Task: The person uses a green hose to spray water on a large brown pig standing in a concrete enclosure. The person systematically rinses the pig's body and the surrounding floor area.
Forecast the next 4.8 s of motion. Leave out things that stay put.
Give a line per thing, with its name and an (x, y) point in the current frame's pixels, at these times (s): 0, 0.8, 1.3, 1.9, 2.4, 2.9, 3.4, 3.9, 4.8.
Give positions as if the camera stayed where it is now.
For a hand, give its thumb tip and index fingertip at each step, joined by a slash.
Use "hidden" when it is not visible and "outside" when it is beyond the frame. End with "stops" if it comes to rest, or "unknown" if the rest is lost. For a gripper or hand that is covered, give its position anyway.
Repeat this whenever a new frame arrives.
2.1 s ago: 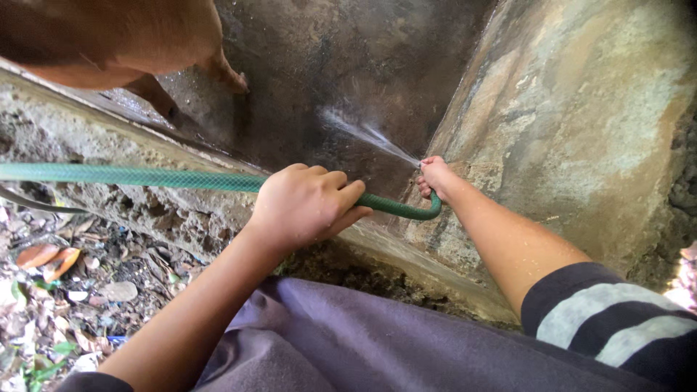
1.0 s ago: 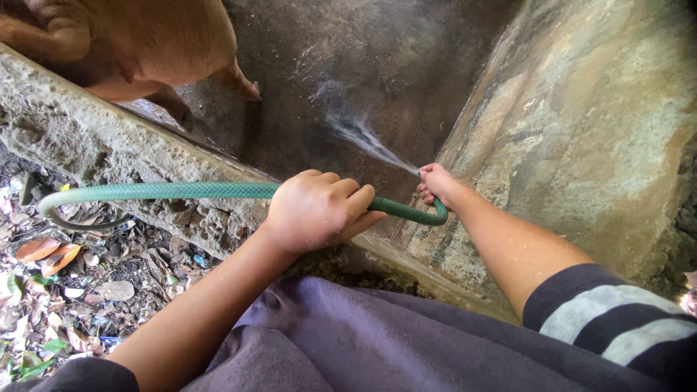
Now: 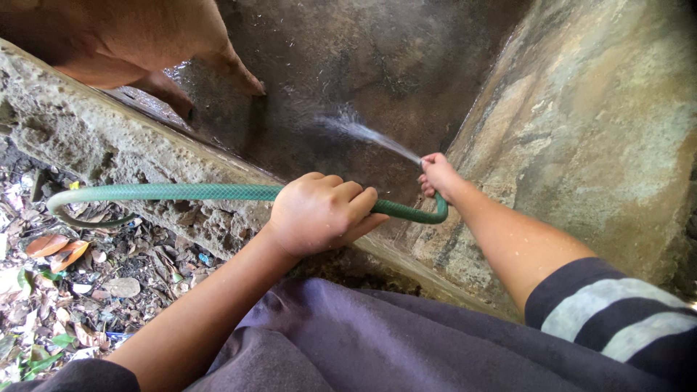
left hand: (384, 218)/(353, 211) (381, 223)/(351, 219) (383, 225)/(349, 222) (380, 226)/(348, 220) (385, 226)/(351, 222) (388, 223)/(352, 224) (388, 224)/(351, 225) (386, 229)/(353, 225) (390, 232)/(355, 230)
right hand: (424, 163)/(424, 162) (446, 156)/(447, 154) (436, 146)/(435, 144) (457, 176)/(458, 173) (459, 152)/(460, 149) (439, 119)/(437, 116) (432, 110)/(429, 104) (435, 179)/(434, 175) (441, 151)/(439, 148)

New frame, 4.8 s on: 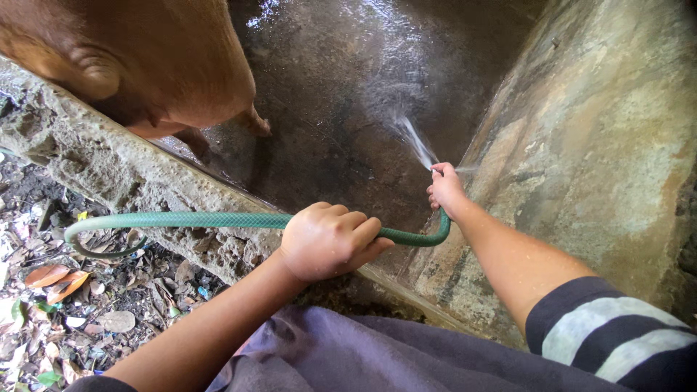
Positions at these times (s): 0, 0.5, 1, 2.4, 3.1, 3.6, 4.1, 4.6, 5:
right hand: (434, 173)/(432, 170) (427, 161)/(424, 159) (439, 165)/(439, 161) (417, 119)/(413, 113) (439, 191)/(440, 184) (452, 155)/(451, 150) (440, 136)/(438, 131) (416, 136)/(410, 132) (415, 156)/(410, 152)

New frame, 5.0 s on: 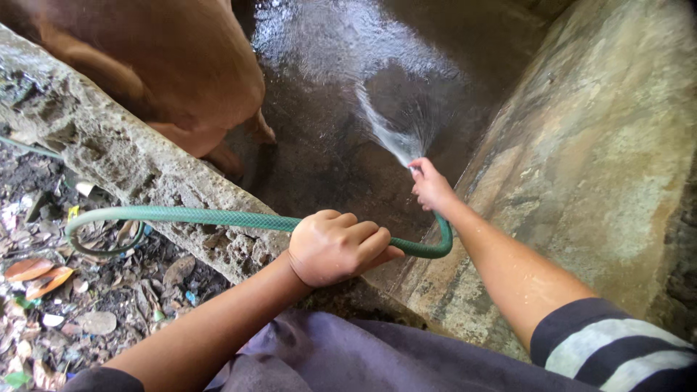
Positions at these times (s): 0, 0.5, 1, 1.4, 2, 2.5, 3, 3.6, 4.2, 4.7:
green garden hose: (278, 223) (277, 229) (234, 228) (207, 215) (199, 189) (193, 177) (199, 184) (209, 187) (209, 181) (199, 184)
left hand: (396, 250)/(364, 248) (389, 287)/(357, 278) (333, 285)/(298, 278) (297, 265)/(259, 257) (282, 229)/(251, 216) (296, 186)/(265, 176) (307, 174)/(284, 161) (315, 173)/(293, 160) (315, 168)/(290, 158) (308, 180)/(272, 172)
right hand: (416, 173)/(411, 169) (421, 205)/(416, 200) (389, 197)/(386, 194) (367, 186)/(365, 184) (357, 171)/(355, 168) (366, 126)/(364, 123) (361, 124)/(357, 122) (357, 115)/(354, 113) (361, 115)/(358, 114) (377, 145)/(376, 143)

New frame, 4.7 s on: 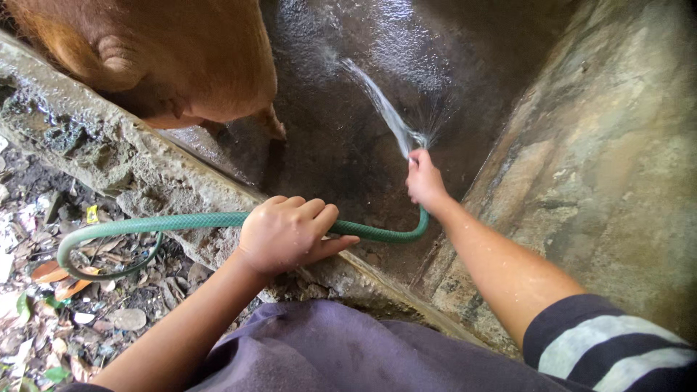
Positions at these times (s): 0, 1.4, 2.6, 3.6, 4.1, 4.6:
green garden hose: (228, 219) (280, 206) (286, 206) stops
left hand: (354, 238)/(314, 228) (389, 263)/(359, 245) stops
right hand: (410, 163)/(408, 159) (477, 187)/(479, 181) (478, 198)/(468, 211) (476, 163)/(464, 189) (486, 176)/(468, 197) (483, 187)/(467, 207)

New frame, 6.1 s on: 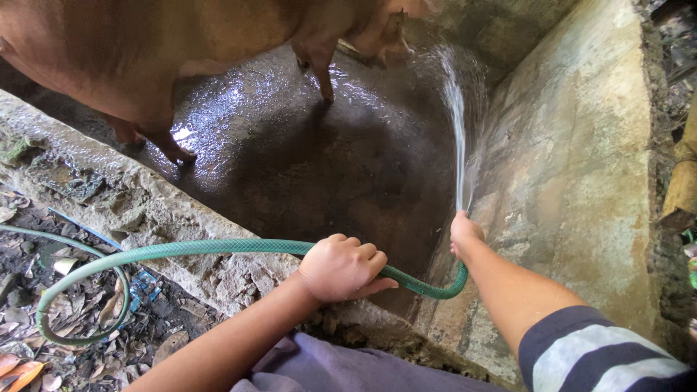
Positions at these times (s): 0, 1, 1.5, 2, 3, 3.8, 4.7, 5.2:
green garden hose: (290, 246) (290, 248) (288, 245) (287, 249) (286, 248) (288, 248) (213, 270) (59, 320)
left hand: (394, 285)/(362, 271) (392, 286)/(361, 272) (392, 287)/(360, 271) (395, 289)/(362, 274) (394, 284)/(360, 270) (392, 284)/(359, 272) (338, 288)/(301, 279) (211, 271)/(161, 283)
right hand: (464, 210)/(452, 232) (467, 209)/(456, 229) (462, 228)/(453, 245) (448, 215)/(444, 237) (454, 207)/(452, 223) (445, 226)/(447, 218) (387, 211)/(382, 206) (271, 178)/(267, 178)

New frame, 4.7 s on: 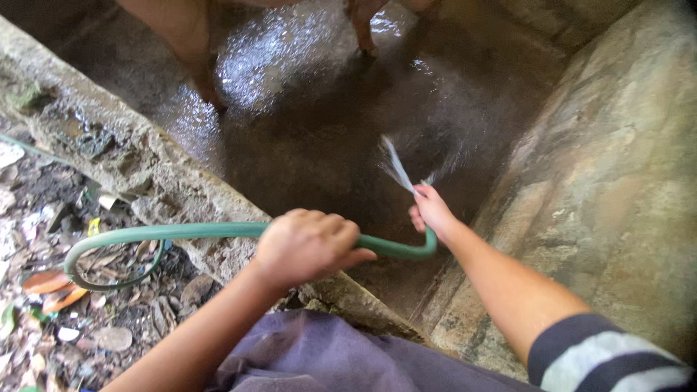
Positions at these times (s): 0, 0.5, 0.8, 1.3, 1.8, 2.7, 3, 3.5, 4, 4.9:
green garden hose: (246, 230) (109, 255) (65, 275) (46, 278) (49, 281) (61, 279) (120, 251) (236, 206) (228, 219) (224, 220)
left hand: (369, 257)/(334, 243) (251, 223)/(206, 226) (202, 226)/(155, 231) (183, 224)/(139, 231) (183, 225)/(140, 235) (192, 225)/(147, 237) (240, 226)/(196, 230) (336, 224)/(304, 213) (337, 225)/(303, 219) (333, 230)/(298, 222)
right hand: (418, 196)/(413, 190) (307, 150)/(303, 149) (268, 139)/(264, 139) (258, 129)/(255, 128) (258, 130)/(254, 129) (262, 135)/(256, 134) (309, 146)/(306, 142) (405, 162)/(404, 157) (399, 153)/(396, 147) (402, 160)/(400, 155)

